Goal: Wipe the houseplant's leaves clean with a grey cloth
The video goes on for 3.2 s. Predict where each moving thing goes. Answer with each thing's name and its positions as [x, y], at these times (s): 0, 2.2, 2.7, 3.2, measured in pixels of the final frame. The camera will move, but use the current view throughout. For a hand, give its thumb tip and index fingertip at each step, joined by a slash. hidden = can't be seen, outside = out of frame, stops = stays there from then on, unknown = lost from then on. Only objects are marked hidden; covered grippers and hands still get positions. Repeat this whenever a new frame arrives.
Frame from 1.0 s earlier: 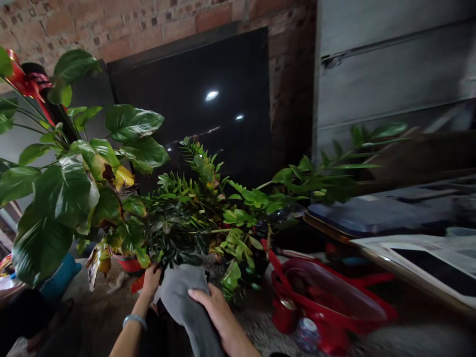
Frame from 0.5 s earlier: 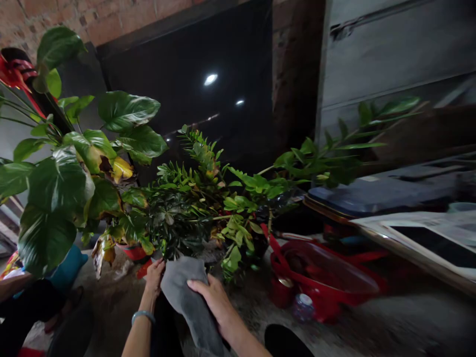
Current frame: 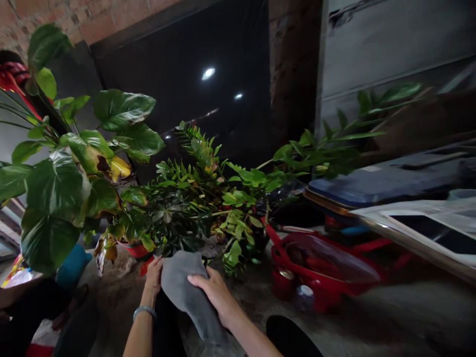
grey cloth: [189, 290] [180, 234] [176, 235] hidden
right hand: [191, 274]/[191, 269] [187, 245]/[188, 242] [183, 246]/[185, 243] unknown

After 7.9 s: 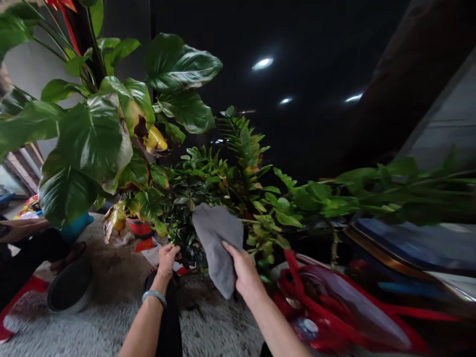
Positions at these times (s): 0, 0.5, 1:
grey cloth: [219, 243] [235, 282] [243, 268]
right hand: [224, 245]/[223, 245] [243, 280]/[241, 279] [254, 261]/[254, 259]

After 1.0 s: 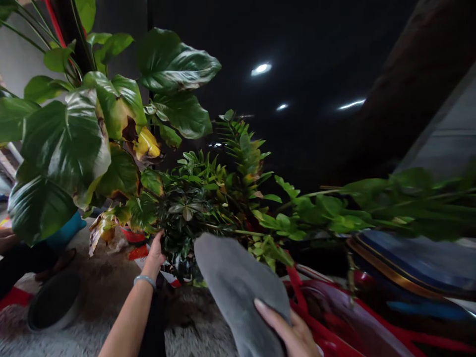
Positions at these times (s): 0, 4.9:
grey cloth: [241, 293] [219, 283]
left hand: [164, 227]/[170, 229] [178, 280]/[183, 277]
right hand: [254, 286]/[252, 281] [227, 283]/[224, 277]

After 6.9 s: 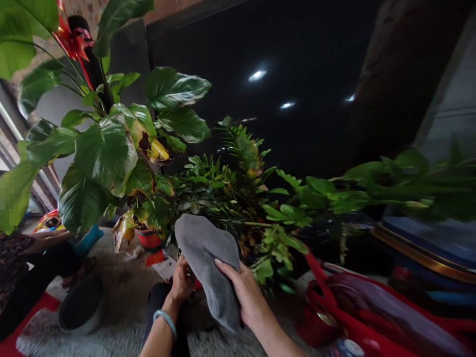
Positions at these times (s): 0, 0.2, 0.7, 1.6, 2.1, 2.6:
grey cloth: [210, 264] [224, 290] [222, 291] [219, 287] [224, 297] [221, 293]
right hand: [216, 258]/[215, 256] [224, 264]/[223, 265] [222, 267]/[223, 268] [223, 269]/[220, 271] [225, 272]/[223, 271] [223, 274]/[221, 275]

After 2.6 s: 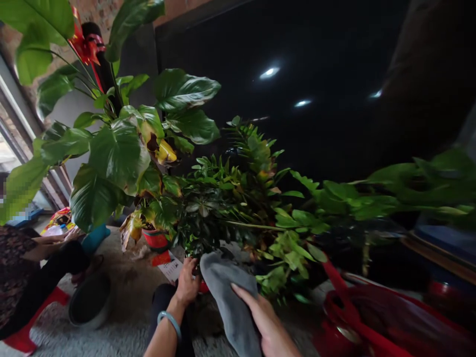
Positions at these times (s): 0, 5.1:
grey cloth: [231, 297] [225, 230]
left hand: [200, 277]/[203, 262] [193, 257]/[194, 253]
right hand: [234, 278]/[231, 279] [230, 244]/[230, 245]

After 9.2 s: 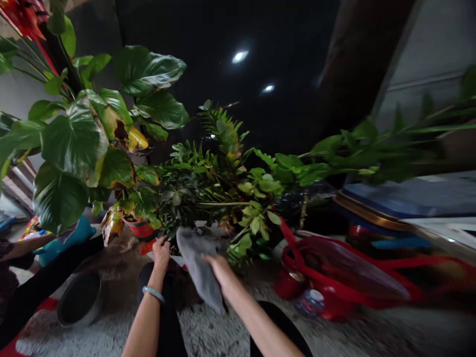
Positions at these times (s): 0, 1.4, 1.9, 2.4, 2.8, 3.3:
grey cloth: [200, 263] [193, 227] [189, 242] [193, 222] [207, 210] [205, 214]
left hand: [170, 241]/[170, 237] [175, 246]/[176, 247] [180, 255]/[179, 245] [181, 254]/[177, 239] [184, 255]/[179, 240] [186, 256]/[180, 241]
right hand: [201, 253]/[203, 252] [203, 233]/[201, 233] [198, 244]/[195, 242] [199, 228]/[199, 227] [214, 219]/[212, 217] [215, 220]/[212, 215]

